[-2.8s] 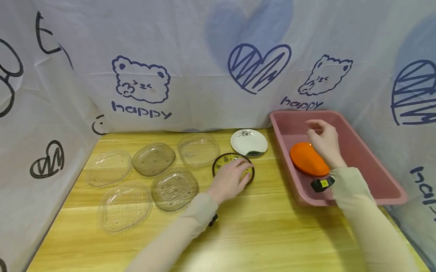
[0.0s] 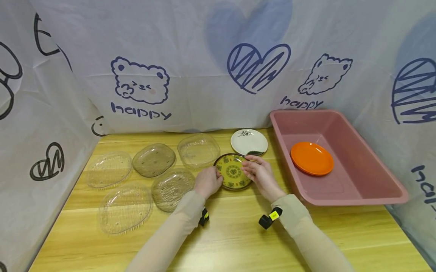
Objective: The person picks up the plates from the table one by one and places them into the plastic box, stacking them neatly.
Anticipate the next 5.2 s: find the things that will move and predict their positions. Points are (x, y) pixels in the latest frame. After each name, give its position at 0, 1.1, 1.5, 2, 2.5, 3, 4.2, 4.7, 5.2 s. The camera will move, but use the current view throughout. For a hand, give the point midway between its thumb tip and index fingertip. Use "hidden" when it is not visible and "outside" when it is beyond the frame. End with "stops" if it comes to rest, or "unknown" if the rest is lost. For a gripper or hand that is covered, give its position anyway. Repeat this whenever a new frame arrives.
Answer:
yellow patterned plate with dark rim: (233, 171) (231, 173) (230, 173) (229, 177) (227, 176) (228, 169) (231, 163) (233, 164) (236, 162)
left hand: (219, 176) (217, 168) (215, 163) (216, 162) (211, 156) (208, 153) (210, 149) stops

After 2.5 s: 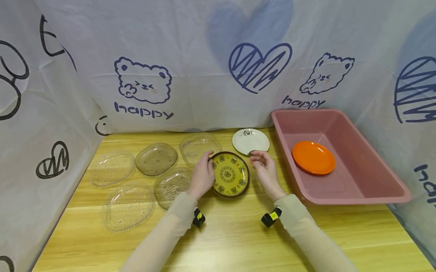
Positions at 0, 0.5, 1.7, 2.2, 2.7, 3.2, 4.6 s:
yellow patterned plate with dark rim: (228, 174) (229, 167) (234, 160) (236, 161) (238, 159) (247, 152) hidden
left hand: (213, 155) (210, 152) (212, 148) (214, 149) (215, 147) (219, 144) (270, 156)
right hand: (250, 157) (248, 152) (246, 152) (247, 154) (250, 152) (260, 147) unknown

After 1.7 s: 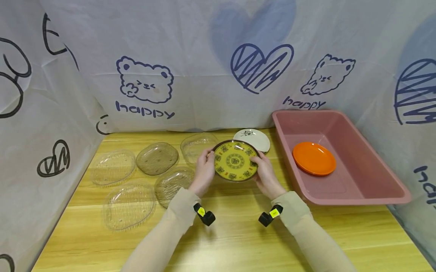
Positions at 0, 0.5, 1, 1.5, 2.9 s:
yellow patterned plate with dark rim: (235, 160) (237, 161) (239, 159) (248, 152) hidden
left hand: (213, 148) (215, 149) (216, 147) (220, 144) (271, 156)
right hand: (247, 152) (248, 154) (252, 152) (261, 147) unknown

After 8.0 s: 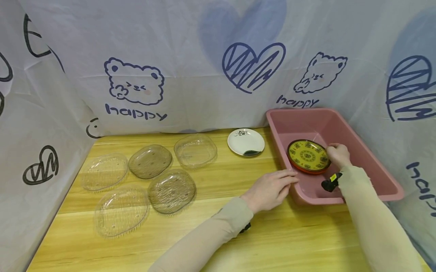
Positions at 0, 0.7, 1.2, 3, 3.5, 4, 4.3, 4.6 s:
left hand: (289, 179) (289, 179) (289, 179) (281, 174) (255, 161) (246, 158) (243, 158) (242, 160)

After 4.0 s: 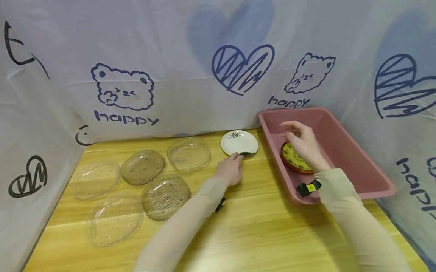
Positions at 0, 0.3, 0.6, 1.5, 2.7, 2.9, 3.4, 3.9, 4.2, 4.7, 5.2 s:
white plate with dark green patch: (239, 144) (239, 144) (239, 146) (235, 165) (227, 177) stops
left hand: (239, 160) (237, 160) (236, 162) (223, 175) (210, 175) (208, 175) (211, 177) (211, 177) (212, 177) (211, 177) (210, 171)
right hand: (279, 129) (271, 132) (265, 135) (246, 151) (238, 162) (237, 161) (236, 160) (236, 160) (236, 161) (237, 160) (239, 159)

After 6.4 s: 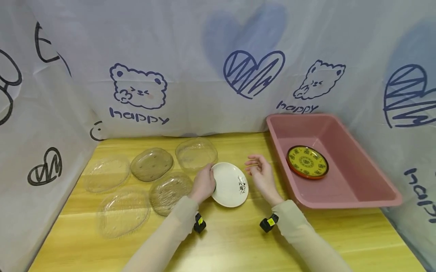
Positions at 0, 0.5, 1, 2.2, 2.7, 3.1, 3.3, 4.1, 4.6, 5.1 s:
white plate with dark green patch: (229, 184) (229, 181) (230, 176) (233, 172) (235, 171) (239, 168) (241, 166) (260, 149) (282, 139) (298, 137)
left hand: (212, 164) (212, 161) (210, 159) (213, 159) (214, 157) (213, 155) (213, 155) (227, 151) (246, 153) (268, 161)
right hand: (246, 161) (249, 160) (247, 160) (245, 163) (248, 163) (251, 162) (253, 161) (275, 146) (296, 136) (311, 134)

